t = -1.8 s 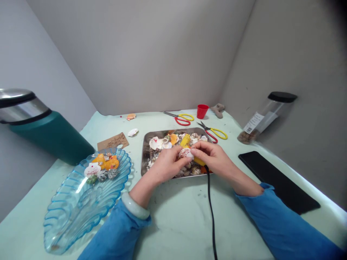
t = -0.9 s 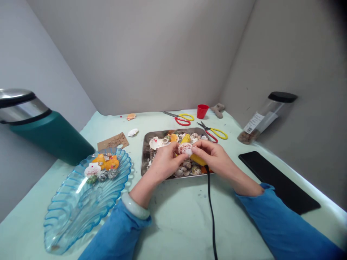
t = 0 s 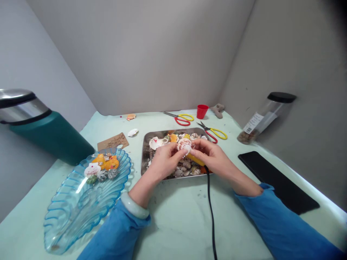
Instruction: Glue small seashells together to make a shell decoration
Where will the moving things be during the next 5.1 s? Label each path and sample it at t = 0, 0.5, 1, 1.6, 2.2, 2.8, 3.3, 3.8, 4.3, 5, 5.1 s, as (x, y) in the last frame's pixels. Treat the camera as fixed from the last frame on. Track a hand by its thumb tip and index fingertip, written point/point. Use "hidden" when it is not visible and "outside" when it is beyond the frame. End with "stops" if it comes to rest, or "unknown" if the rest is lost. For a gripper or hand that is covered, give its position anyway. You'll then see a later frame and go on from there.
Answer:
right hand: (191, 150)/(189, 147) (191, 152)/(192, 154) stops

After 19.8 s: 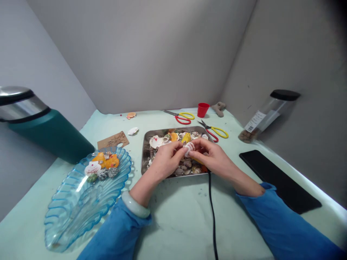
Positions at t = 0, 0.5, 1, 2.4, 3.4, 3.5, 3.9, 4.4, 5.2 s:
left hand: (188, 149)/(184, 156) (189, 148)/(185, 157) (189, 149)/(186, 158) (190, 151)/(188, 158) (191, 153)/(189, 160) stops

